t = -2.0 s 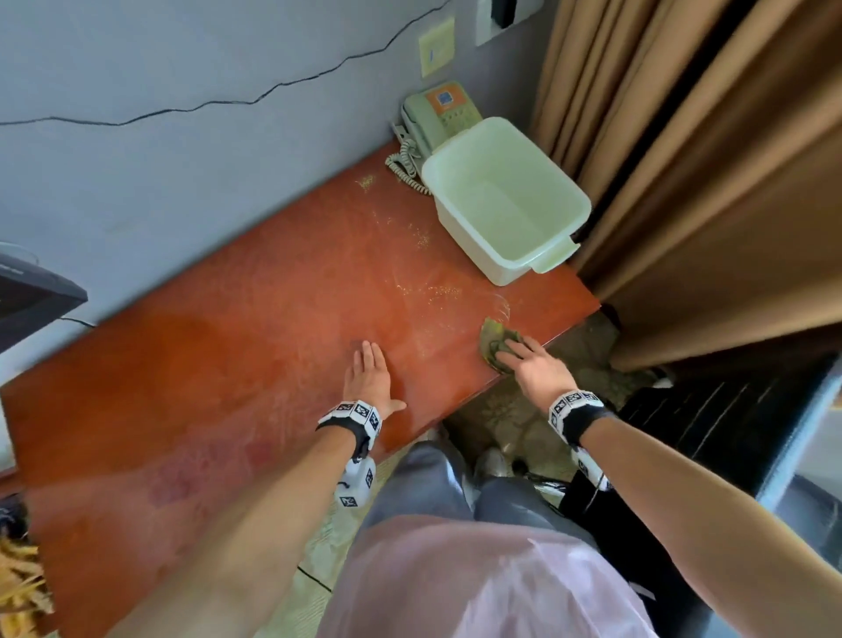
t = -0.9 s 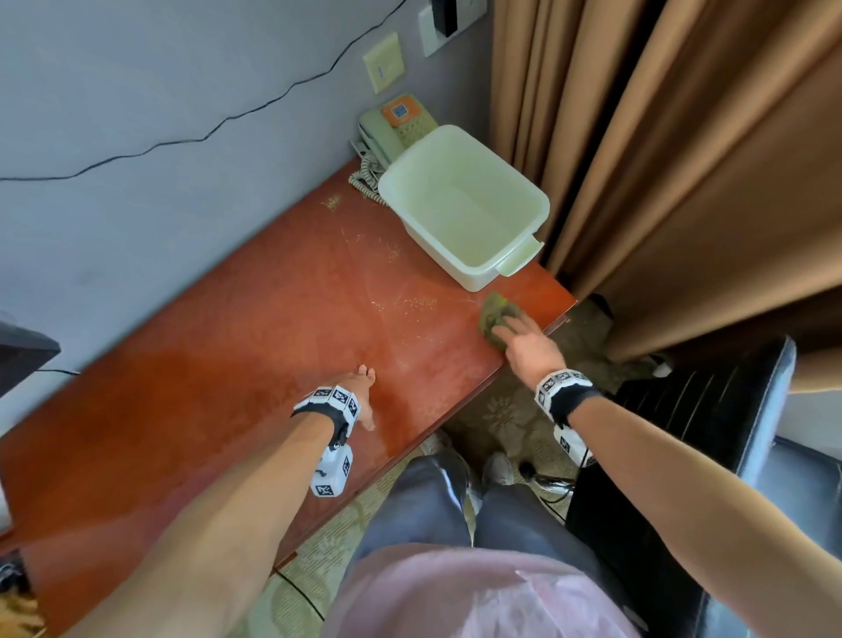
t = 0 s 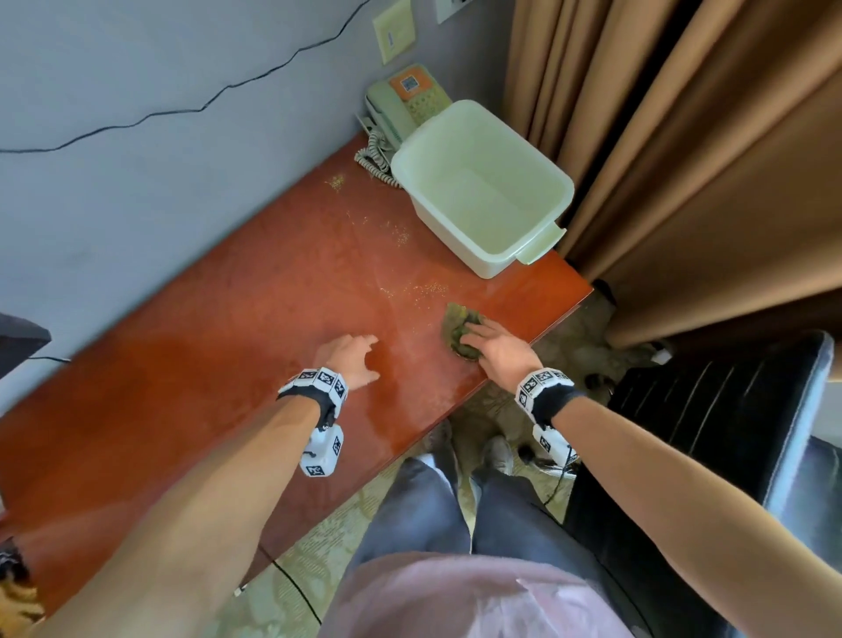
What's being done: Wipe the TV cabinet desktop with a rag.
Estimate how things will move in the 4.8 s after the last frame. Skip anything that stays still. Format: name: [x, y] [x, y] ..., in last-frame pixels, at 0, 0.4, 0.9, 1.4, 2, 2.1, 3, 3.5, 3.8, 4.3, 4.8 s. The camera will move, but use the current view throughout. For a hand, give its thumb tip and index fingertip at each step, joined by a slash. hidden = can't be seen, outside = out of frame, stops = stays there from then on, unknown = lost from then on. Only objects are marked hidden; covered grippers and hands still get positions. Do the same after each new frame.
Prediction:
olive green rag: [460, 329] [546, 264] [427, 339] [454, 292] [424, 262] [423, 276] [403, 242] [405, 318] [403, 261] [372, 203] [315, 160]
left hand: [380, 373]/[375, 333] [369, 394]/[349, 319] [366, 391]/[352, 317] [365, 391]/[350, 316] [361, 389]/[348, 316] [361, 389]/[347, 316] [362, 387]/[347, 315] [357, 373]/[339, 303] [341, 339]/[311, 266] [338, 309]/[304, 237] [337, 309]/[301, 238]
right hand: [490, 355]/[465, 338] [552, 273]/[552, 261] [451, 369]/[427, 350] [462, 320]/[451, 297] [433, 286]/[423, 265] [433, 301]/[421, 281] [423, 267]/[397, 250] [435, 342]/[400, 328] [423, 291]/[395, 274] [379, 232]/[363, 209] [326, 190]/[307, 165]

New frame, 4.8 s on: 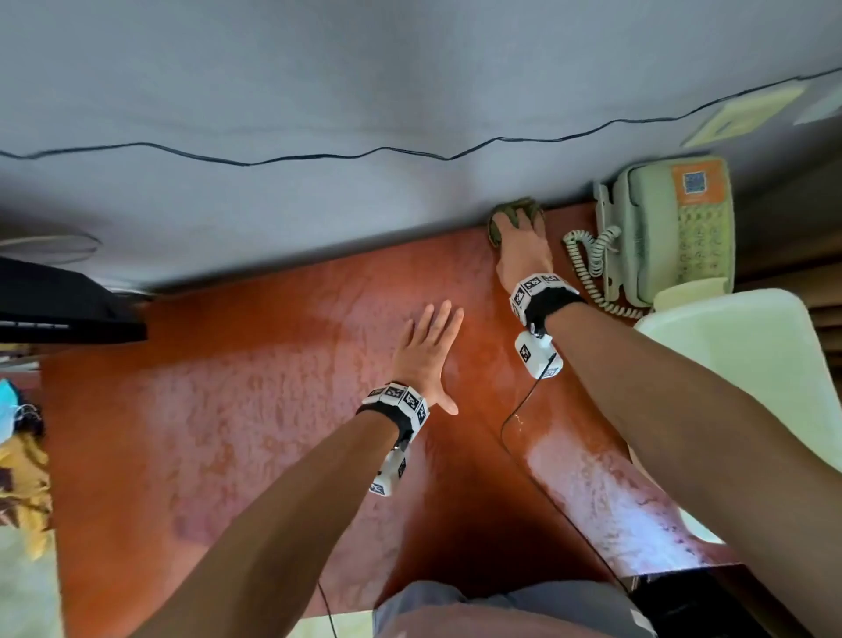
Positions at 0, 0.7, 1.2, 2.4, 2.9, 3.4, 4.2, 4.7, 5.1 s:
olive green rag: [514, 216] [553, 362] [530, 437] [456, 238] [551, 310] [561, 283] [520, 210] [407, 244] [524, 206]
left hand: [456, 414]/[455, 310] [459, 419]/[455, 323] [456, 427]/[457, 332] [429, 368]/[412, 277] stops
right hand: [508, 258]/[501, 214] [549, 396]/[542, 369] [538, 487]/[512, 436] [474, 266]/[447, 241] [537, 343]/[539, 303] [538, 310]/[554, 275] [499, 239]/[500, 221] [409, 259]/[399, 248] [513, 234]/[513, 215]

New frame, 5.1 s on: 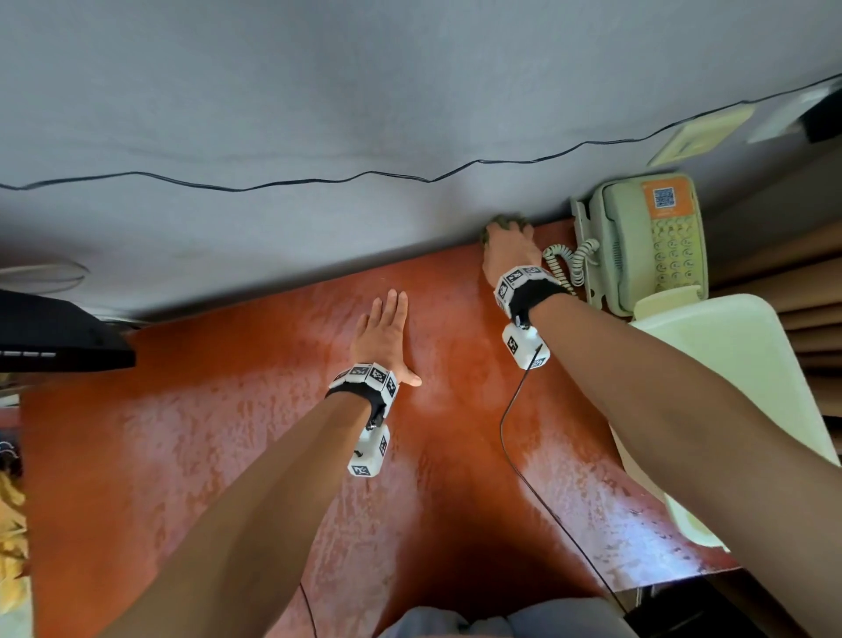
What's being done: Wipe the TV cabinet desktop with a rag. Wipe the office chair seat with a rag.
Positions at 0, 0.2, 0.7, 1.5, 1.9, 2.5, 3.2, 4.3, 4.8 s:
olive green rag: [505, 225] [532, 215] [530, 228] [451, 431] [514, 471] outside hidden hidden outside
left hand: [422, 383]/[400, 294] [422, 382]/[401, 293] [421, 382]/[400, 293] [410, 440]/[399, 350] [477, 542]/[472, 417] outside unknown
right hand: [496, 251]/[496, 233] [514, 250]/[529, 224] [505, 247]/[516, 227] [470, 458]/[446, 419] [499, 464]/[519, 442] unknown

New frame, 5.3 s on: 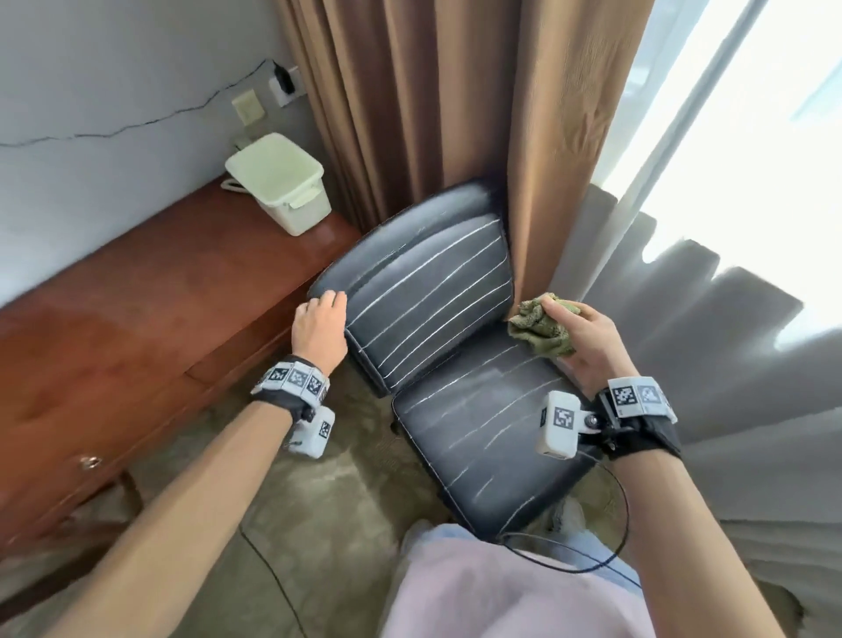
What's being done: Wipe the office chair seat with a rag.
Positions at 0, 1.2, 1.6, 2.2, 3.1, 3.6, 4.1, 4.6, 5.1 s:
olive green rag: [541, 326] [497, 466] [543, 505] [519, 500] [554, 480] [597, 485] [537, 516] [608, 487] [558, 510]
black office chair: [460, 362] [496, 399] [512, 440] [506, 426] [496, 415] [500, 427] [497, 434] [496, 438] [503, 435]
left hand: [337, 345]/[340, 310] [422, 476]/[403, 477] [447, 514]/[424, 504] [438, 492]/[416, 477] [415, 504]/[406, 492] [425, 518]/[424, 514] [432, 523]/[432, 520] [447, 532]/[468, 509] [451, 531]/[470, 509]
right hand: [540, 297]/[542, 305] [494, 467]/[496, 451] [539, 503]/[543, 488] [513, 511]/[513, 491] [552, 491]/[554, 473] [592, 494]/[598, 485] [536, 524]/[537, 512] [601, 495]/[609, 487] [551, 515]/[560, 513]

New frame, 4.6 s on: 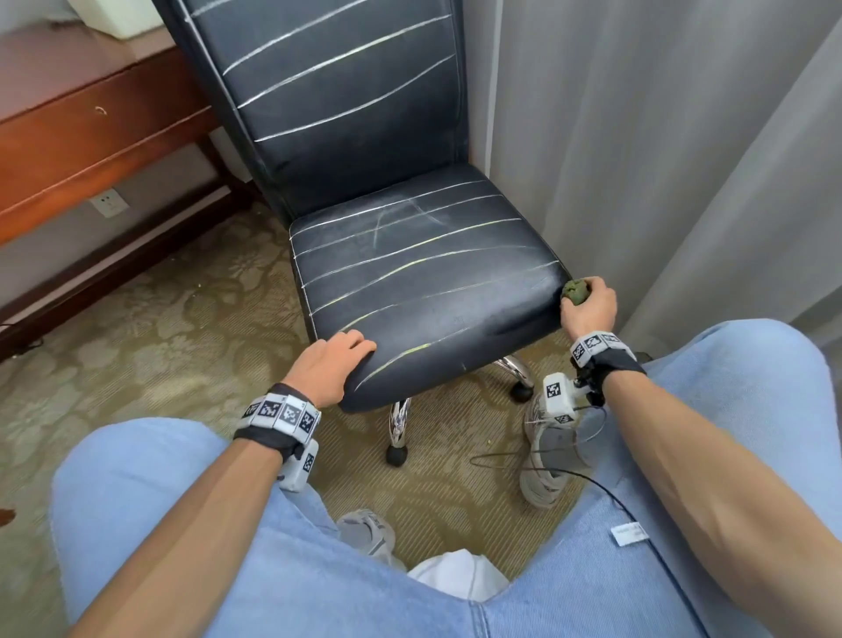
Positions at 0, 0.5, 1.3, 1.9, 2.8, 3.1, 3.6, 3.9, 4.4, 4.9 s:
olive green rag: [575, 291] [508, 337] [546, 300] [512, 324] [460, 394] [433, 405] [552, 279] [574, 235] [552, 225] [494, 294]
black office chair: [395, 217] [406, 215] [387, 220] [379, 227] [376, 229] [370, 234] [372, 232] [372, 226] [374, 228] [378, 232]
left hand: [337, 383]/[369, 345] [344, 383]/[372, 345] [381, 392]/[406, 344] [387, 395]/[400, 344] [394, 399]/[402, 348] [390, 400]/[391, 344] [381, 396]/[383, 364] [383, 394]/[386, 360] [397, 390]/[400, 356] [404, 390]/[405, 359]
right hand: [568, 303]/[577, 293] [499, 347]/[511, 340] [534, 309]/[545, 297] [497, 332]/[510, 320] [449, 385]/[463, 389] [428, 388]/[432, 388] [540, 266]/[554, 256] [567, 245]/[578, 232] [556, 238]/[551, 224] [506, 311]/[490, 293]

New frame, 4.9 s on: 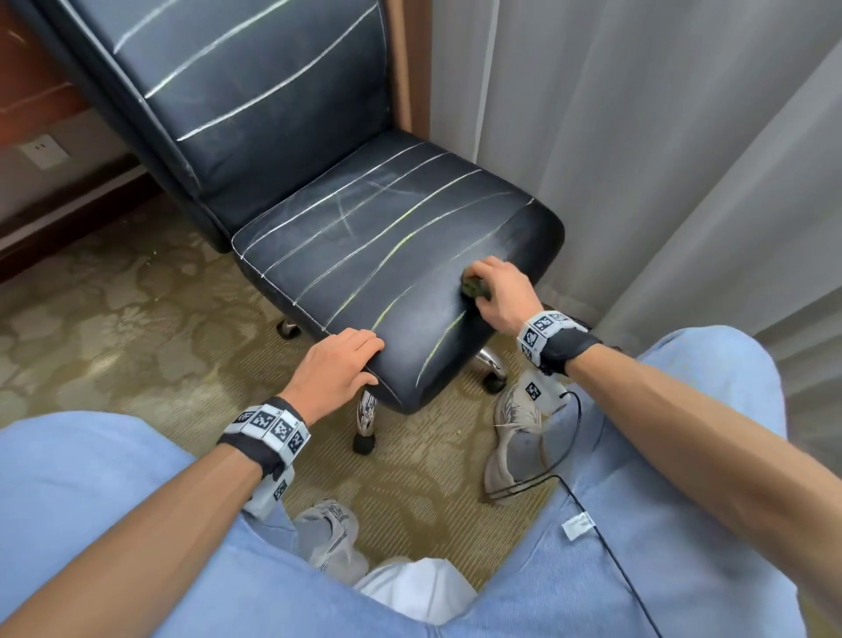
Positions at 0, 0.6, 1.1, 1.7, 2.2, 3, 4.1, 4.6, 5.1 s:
olive green rag: [474, 285] [472, 307] [463, 313] [456, 339] [458, 340] [422, 357] [347, 371] [448, 286] [334, 348]
left hand: [372, 386]/[374, 352] [373, 390]/[376, 356] [364, 385]/[379, 351] [368, 380]/[381, 350] [384, 373]/[408, 339] [371, 351]/[348, 349] [298, 364]/[296, 358] [305, 349]/[303, 348] [297, 364]/[301, 341]
right hand: [485, 305]/[469, 284] [476, 322]/[465, 297] [462, 332]/[460, 309] [450, 353]/[454, 329] [462, 359]/[451, 335] [445, 371]/[423, 361] [372, 377]/[338, 366] [461, 303]/[448, 280] [359, 354]/[328, 333]

